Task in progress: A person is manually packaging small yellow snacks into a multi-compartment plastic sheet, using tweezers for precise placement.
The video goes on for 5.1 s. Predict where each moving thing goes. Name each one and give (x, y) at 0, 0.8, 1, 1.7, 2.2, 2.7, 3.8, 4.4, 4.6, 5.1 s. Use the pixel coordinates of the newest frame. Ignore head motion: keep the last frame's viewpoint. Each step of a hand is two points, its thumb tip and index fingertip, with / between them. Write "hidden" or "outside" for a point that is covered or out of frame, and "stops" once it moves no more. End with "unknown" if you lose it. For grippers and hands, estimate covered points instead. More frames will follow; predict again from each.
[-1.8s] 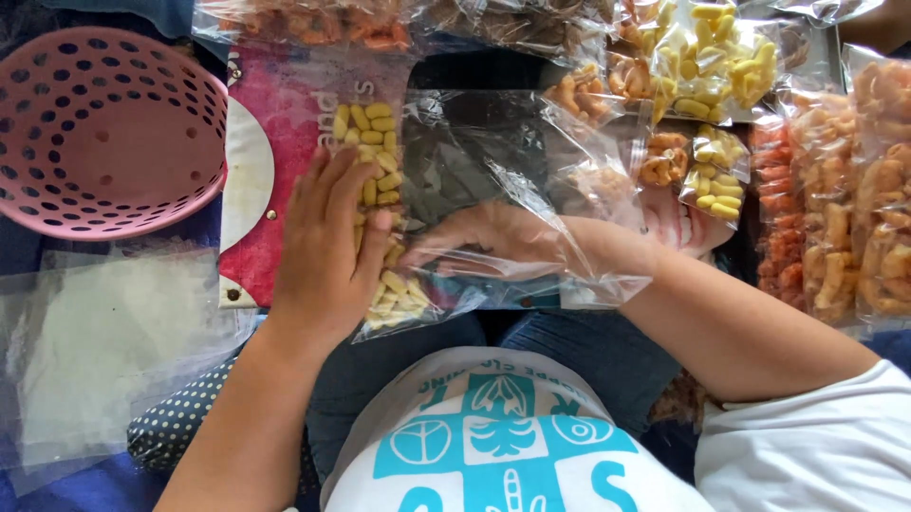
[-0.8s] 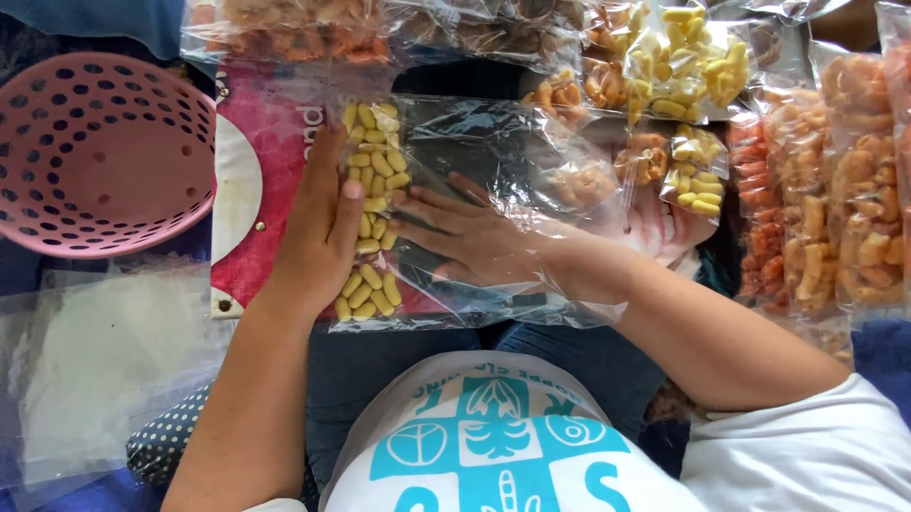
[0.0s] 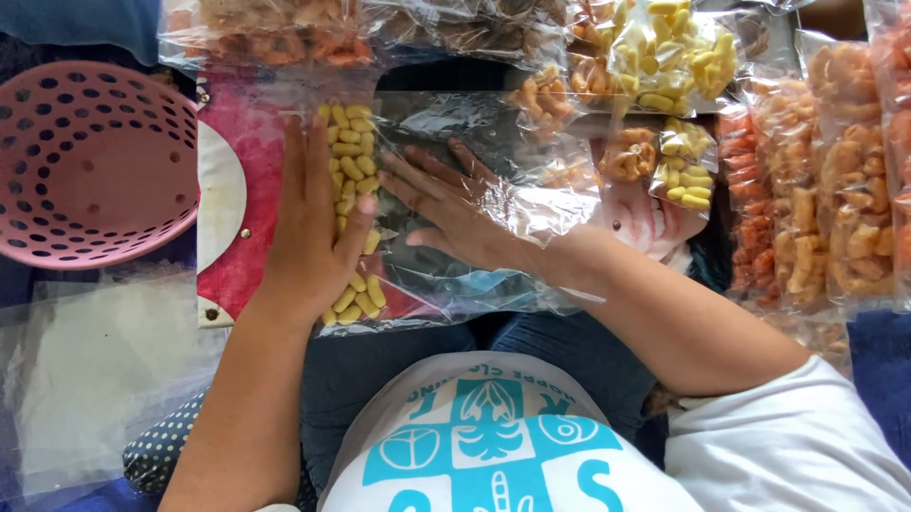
small packet of yellow snacks: (685, 185) (676, 181) (678, 174) (646, 189) (577, 189) (451, 159) (407, 129) stops
left hand: (372, 196)/(321, 118) (373, 198)/(350, 138) (379, 196)/(346, 131) (505, 238)/(502, 207) (514, 232)/(515, 205) (430, 203)/(398, 139) (395, 199)/(365, 131) (270, 146)/(276, 111) (236, 140)/(256, 124) (226, 138)/(247, 133)
right hand: (400, 249)/(378, 180) (671, 217)/(671, 163) (684, 196)/(686, 166) (668, 205)/(683, 160) (607, 193)/(609, 168) (527, 213)/(487, 184) (463, 218)/(435, 152) (636, 256)/(631, 221) (640, 255)/(640, 221) (647, 259)/(635, 239)

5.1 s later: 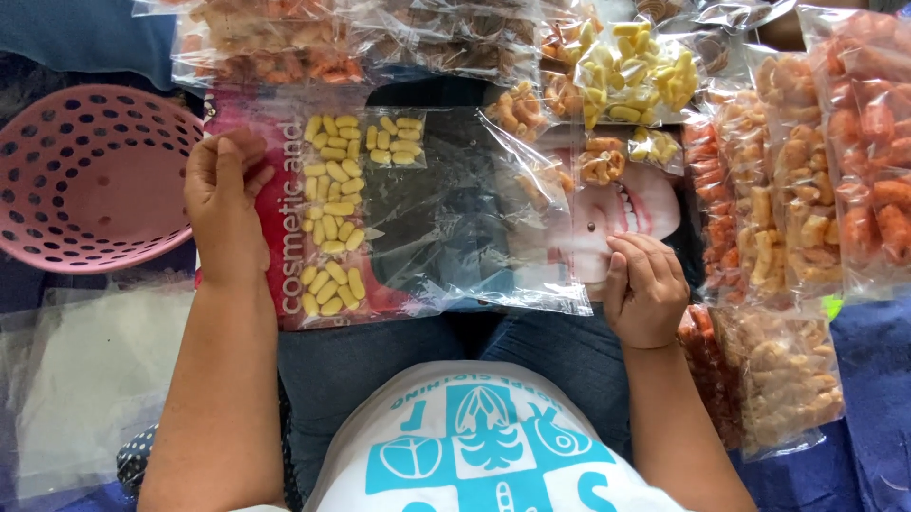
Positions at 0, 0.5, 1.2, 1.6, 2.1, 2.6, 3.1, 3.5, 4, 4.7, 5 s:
right hand: (614, 257)/(605, 239) (615, 255)/(605, 239) (616, 254)/(606, 240) (617, 255)/(607, 240) (616, 254)/(607, 240) (617, 255)/(607, 241) (619, 254)/(607, 241) (618, 253)/(607, 241) (620, 253)/(609, 241) (653, 166)/(654, 138) (683, 170)/(695, 128)

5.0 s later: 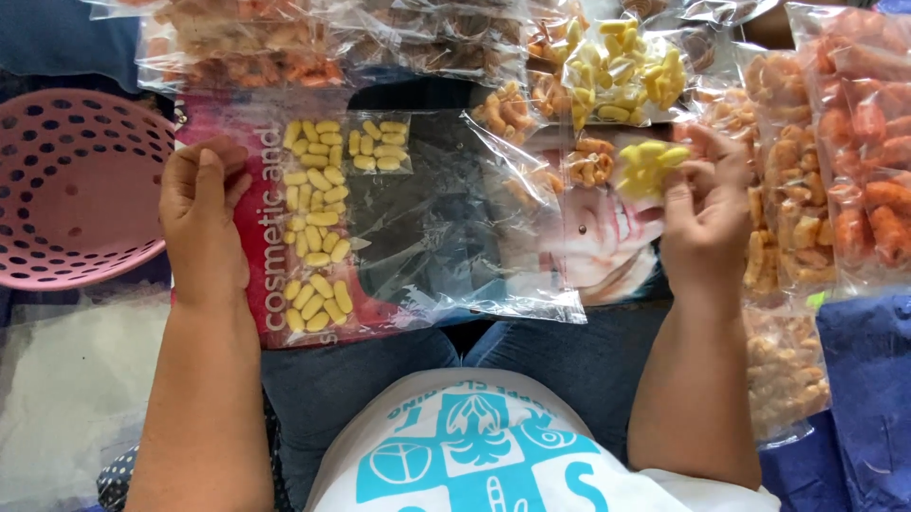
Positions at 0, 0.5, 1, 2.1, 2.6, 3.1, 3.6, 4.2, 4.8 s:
small packet of yellow snacks: (649, 168) (605, 196) (523, 232) (394, 214) (388, 224) (371, 198) stops
small packet of yellow snacks: hidden hidden hidden hidden hidden hidden hidden (590, 77) (623, 135)
left hand: (205, 157)/(221, 151) (212, 156)/(224, 151) (217, 155)/(231, 145) (353, 211)/(334, 150) (355, 211)/(333, 152) (360, 218)/(337, 154) (359, 215)/(355, 162) stops
right hand: (674, 175)/(686, 132) (610, 206)/(623, 172) (530, 234)/(523, 195) (454, 262)/(417, 239) (442, 256)/(407, 226) (417, 252)/(383, 203) (459, 232)/(423, 198) (563, 98)/(589, 56) (624, 137)/(648, 82)

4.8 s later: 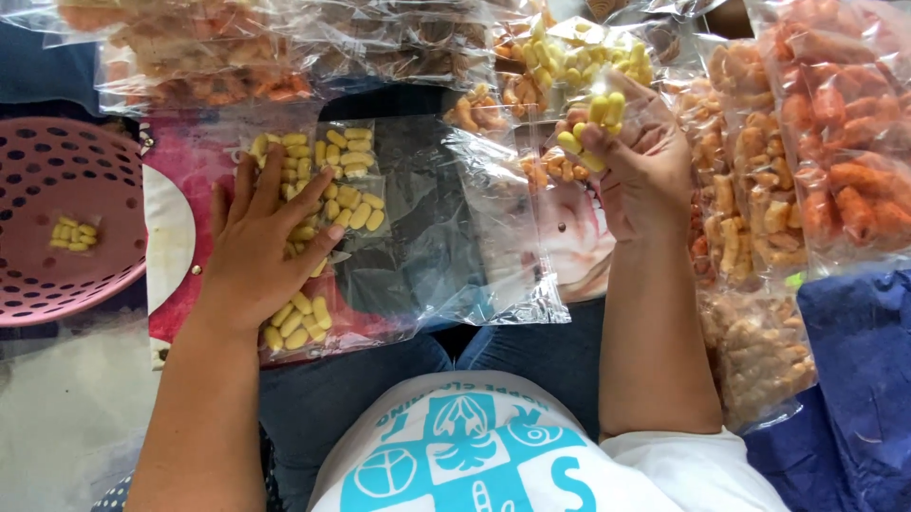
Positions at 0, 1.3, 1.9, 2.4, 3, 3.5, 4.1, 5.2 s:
large clear plastic bag: (406, 232) (397, 230) (390, 228) (392, 226) (388, 226) (387, 229) (397, 234) (401, 232)
small packet of yellow snacks: (592, 131) (489, 240) (371, 245) (373, 263) (368, 267) (359, 266) (368, 260) (368, 260)
left hand: (337, 227)/(330, 169) (326, 221)/(305, 158) (287, 214)/(291, 155) (299, 213)/(296, 154) (301, 213)/(296, 155) (316, 217)/(303, 155) (345, 233)/(317, 159) (325, 218)/(296, 150)
right hand: (591, 133)/(614, 76) (515, 237)/(485, 202) (414, 243)/(380, 205) (437, 255)/(382, 248) (451, 260)/(372, 264) (401, 277)/(353, 251) (400, 259)/(364, 209) (583, 53)/(582, 18)

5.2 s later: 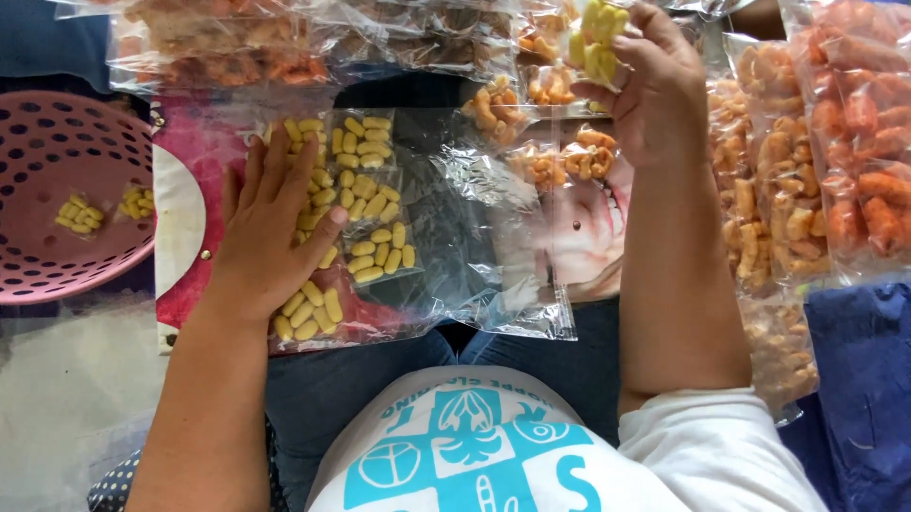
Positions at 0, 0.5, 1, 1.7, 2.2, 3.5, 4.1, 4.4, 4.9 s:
small packet of yellow snacks: (601, 40) (606, 135) (618, 132) (613, 164) (564, 256) (407, 273) (385, 285) (382, 295) (382, 304)
left hand: (342, 208)/(314, 136) (342, 208)/(314, 134) (344, 209)/(314, 138) (336, 204)/(314, 139) (325, 201)/(315, 141) (320, 200)/(314, 140) (327, 203)/(319, 140) (323, 201)/(314, 141) (332, 204)/(320, 143)
right hand: (613, 49)/(612, 13) (622, 124)/(611, 98) (667, 106)/(624, 86) (644, 137)/(632, 118) (578, 262)/(563, 213) (440, 261)/(403, 237) (404, 271)/(383, 262) (423, 278)/(379, 279) (414, 294)/(367, 253)

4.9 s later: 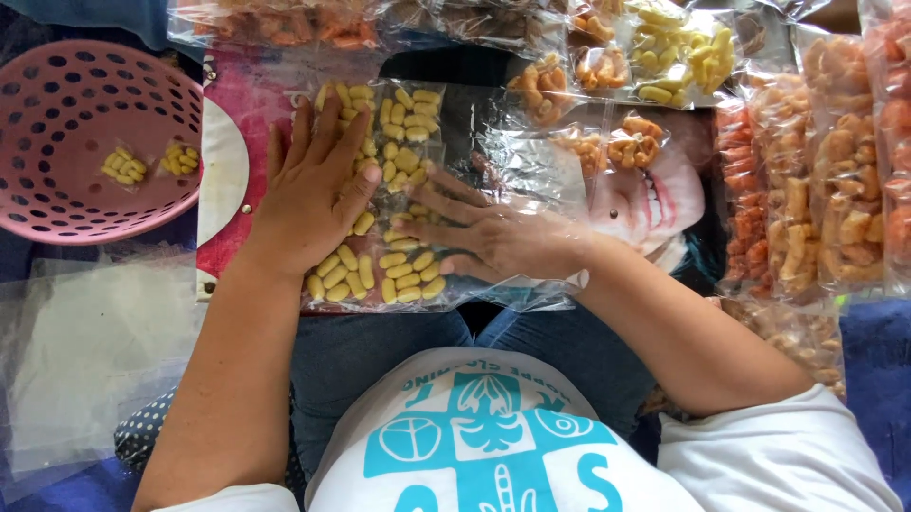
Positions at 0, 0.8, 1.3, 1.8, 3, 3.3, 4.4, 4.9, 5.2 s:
small packet of yellow snacks: hidden hidden (707, 43) (712, 41) (699, 125) (697, 125) (579, 179) (468, 144) (404, 145)
left hand: (373, 169)/(364, 110) (375, 164)/(367, 110) (374, 163)/(366, 110) (374, 164)/(366, 111) (368, 161)/(361, 103) (361, 158)/(351, 95) (550, 204)/(555, 185) (549, 188)/(562, 175) (558, 192)/(568, 172)
right hand: (445, 267)/(401, 223) (666, 94)/(687, 28) (667, 75)/(708, 27) (681, 62)/(714, 28) (699, 123)/(725, 82) (693, 126)/(730, 85) (591, 194)/(593, 145) (525, 212)/(503, 167) (500, 179)/(473, 132)

